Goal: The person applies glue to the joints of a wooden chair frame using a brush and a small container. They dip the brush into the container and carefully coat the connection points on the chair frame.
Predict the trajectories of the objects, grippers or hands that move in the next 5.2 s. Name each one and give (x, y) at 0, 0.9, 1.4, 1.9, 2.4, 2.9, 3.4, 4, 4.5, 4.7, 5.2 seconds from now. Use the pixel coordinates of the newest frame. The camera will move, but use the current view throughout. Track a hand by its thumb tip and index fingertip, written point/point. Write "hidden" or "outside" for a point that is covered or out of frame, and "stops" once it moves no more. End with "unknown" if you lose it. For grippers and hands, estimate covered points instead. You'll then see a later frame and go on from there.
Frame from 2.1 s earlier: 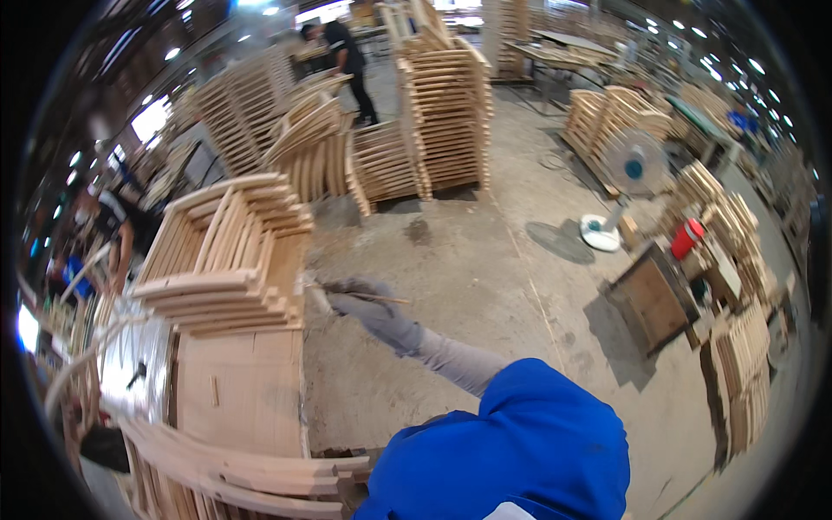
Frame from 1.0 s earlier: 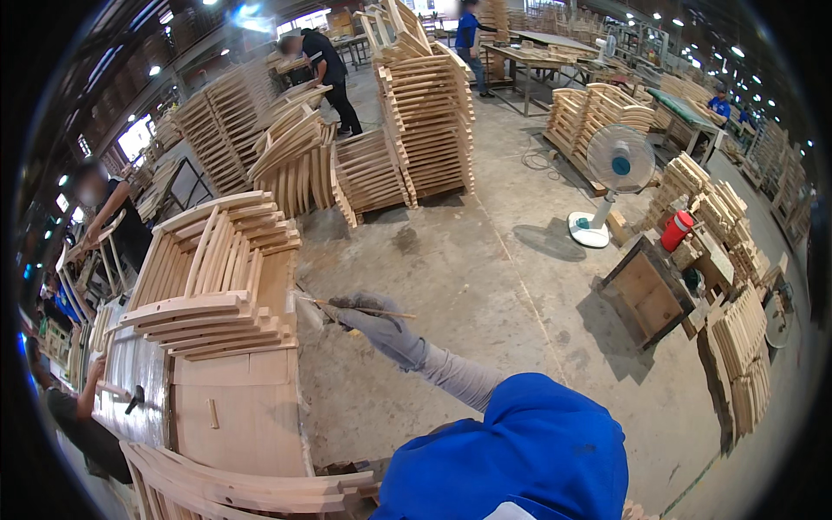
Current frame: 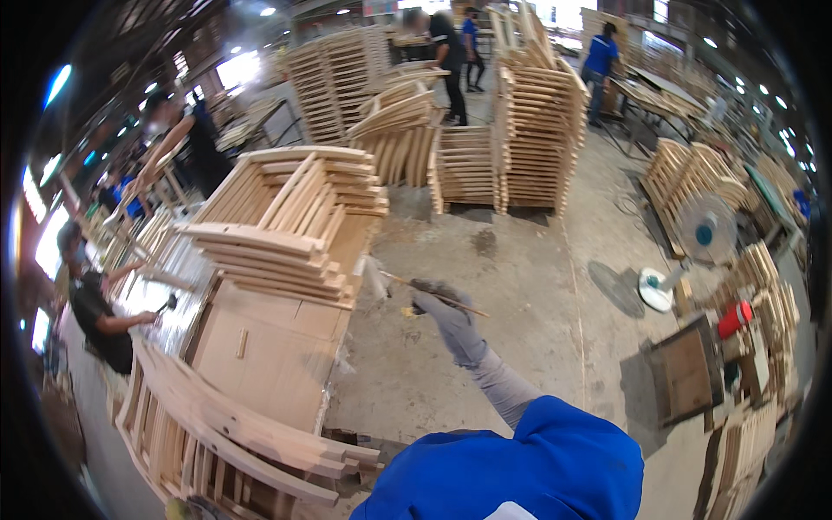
small round glue container: (192, 511) outside (206, 435) (228, 286) (225, 234) (216, 256) (239, 221) (244, 205) (238, 212) (239, 211) (236, 256)
thin wooden glue brush: (435, 295) (425, 290) (502, 276) (466, 195) (429, 157) (307, 139) (270, 139) (258, 166) (264, 170) (264, 176) (204, 195)
flat metal scraper: hidden outside (190, 473) (202, 316) (199, 258) (201, 271) (225, 235) (230, 227) (223, 237) (222, 236) (225, 281)
left hand: outside/(168, 497) outside (194, 461)/(187, 431) (209, 303)/(212, 281) (206, 250)/(212, 230) (205, 266)/(201, 257) (233, 226)/(225, 230) (234, 213)/(226, 213) (247, 206)/(223, 225) (236, 212)/(223, 224) (242, 252)/(225, 272)
right hand: (420, 296)/(413, 285) (423, 292)/(415, 282) (487, 271)/(484, 260) (463, 192)/(461, 188) (414, 155)/(413, 153) (307, 141)/(300, 141) (271, 144)/(266, 140) (257, 180)/(250, 178) (267, 173)/(261, 170) (268, 177)/(263, 175) (205, 200)/(204, 205)

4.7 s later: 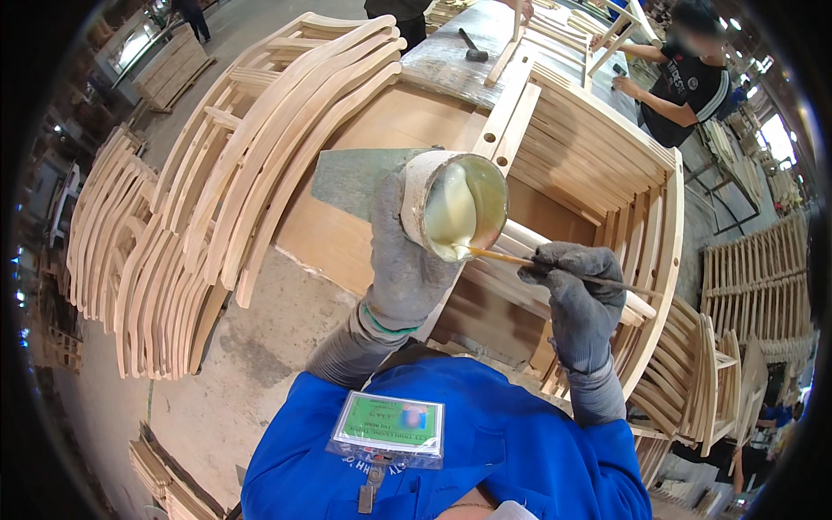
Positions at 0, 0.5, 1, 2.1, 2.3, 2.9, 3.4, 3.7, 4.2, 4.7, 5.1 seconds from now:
small round glue container: (454, 204) (396, 195) (370, 193) (367, 187) (438, 199) (604, 256) (638, 274) (625, 268) (610, 258) (615, 249) (651, 268)
thin wooden glue brush: (562, 269) (552, 95) (516, 91) (515, 96) (577, 122) (656, 349) (678, 326) (721, 263) (706, 244) (714, 258) (711, 322)
flat metal scraper: (352, 181) (322, 189) (300, 189) (290, 177) (355, 186) (542, 268) (597, 252) (592, 245) (573, 235) (576, 221) (611, 234)
left hand: (426, 205)/(429, 162) (393, 210)/(371, 175) (322, 192)/(352, 173) (319, 191)/(340, 168) (400, 208)/(408, 176) (602, 277)/(582, 225) (607, 259)/(637, 247) (634, 279)/(615, 235) (594, 243)/(601, 226) (592, 230)/(610, 218) (632, 254)/(643, 234)
right hand: (556, 280)/(566, 264) (536, 98)/(534, 97) (490, 97)/(498, 104) (493, 107)/(498, 110) (557, 128)/(548, 121) (656, 362)/(667, 355) (682, 338)/(690, 334) (719, 258)/(714, 259) (695, 245)/(694, 244) (706, 257)/(705, 251) (697, 314)/(706, 307)

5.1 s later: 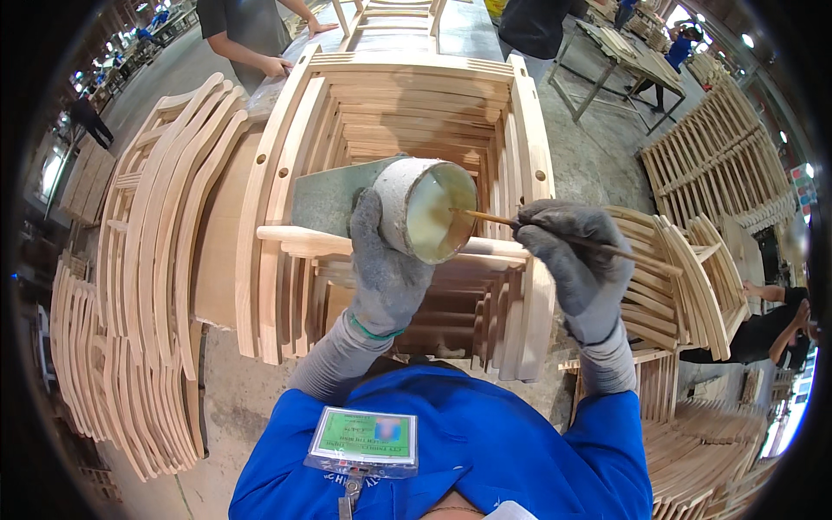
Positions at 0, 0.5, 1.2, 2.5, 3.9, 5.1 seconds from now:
small round glue container: (425, 209) (405, 197) (377, 174) (372, 184) (207, 179) (209, 182)
thin wooden glue brush: (569, 240) (527, 282) (573, 49) (540, 37) (291, 154) (311, 10)
flat metal scraper: (326, 201) (304, 212) (311, 171) (308, 175) (154, 222) (166, 219)
left hand: (364, 210)/(399, 174) (332, 200)/(373, 168) (332, 166)/(357, 149) (327, 172)/(356, 158) (189, 201)/(191, 160) (237, 195)/(185, 187)
right hand: (535, 238)/(544, 223) (527, 304)/(538, 291) (571, 34)/(568, 45) (522, 44)/(531, 48) (260, 174)/(261, 152) (302, 4)/(309, 13)

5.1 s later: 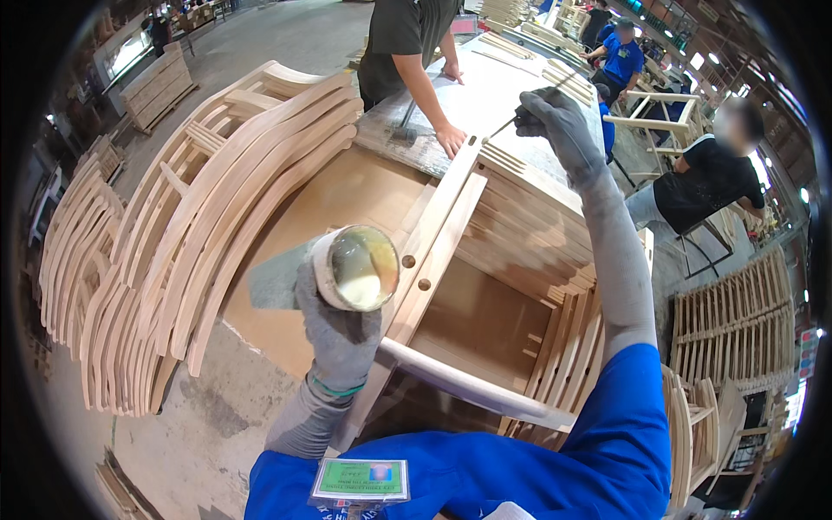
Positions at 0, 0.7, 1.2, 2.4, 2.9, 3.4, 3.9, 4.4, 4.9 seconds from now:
small round glue container: (355, 268) (323, 264) (323, 266) (212, 452) (141, 422) (109, 379) (108, 308) (103, 313) (101, 313)
thin wooden glue brush: (530, 108) (499, 102) (496, 95) (407, 330) (166, 442) (129, 395) (130, 247) (165, 199) (161, 210)
flat metal scraper: (277, 281) (251, 280) (248, 280) (170, 482) (119, 441) (100, 411) (92, 337) (84, 335) (83, 335)
left hand: (387, 302)/(317, 254) (326, 292)/(292, 259) (339, 295)/(287, 261) (250, 472)/(183, 447) (166, 432)/(119, 429) (130, 390)/(96, 390) (117, 316)/(99, 316) (113, 316)/(96, 317) (110, 316)/(94, 316)
right hand: (530, 97)/(523, 105) (485, 97)/(489, 103) (476, 105)/(481, 109) (364, 347)/(360, 298) (162, 443)/(150, 429) (135, 405)/(126, 392) (126, 252)/(133, 244) (159, 206)/(166, 207) (156, 218)/(162, 213)

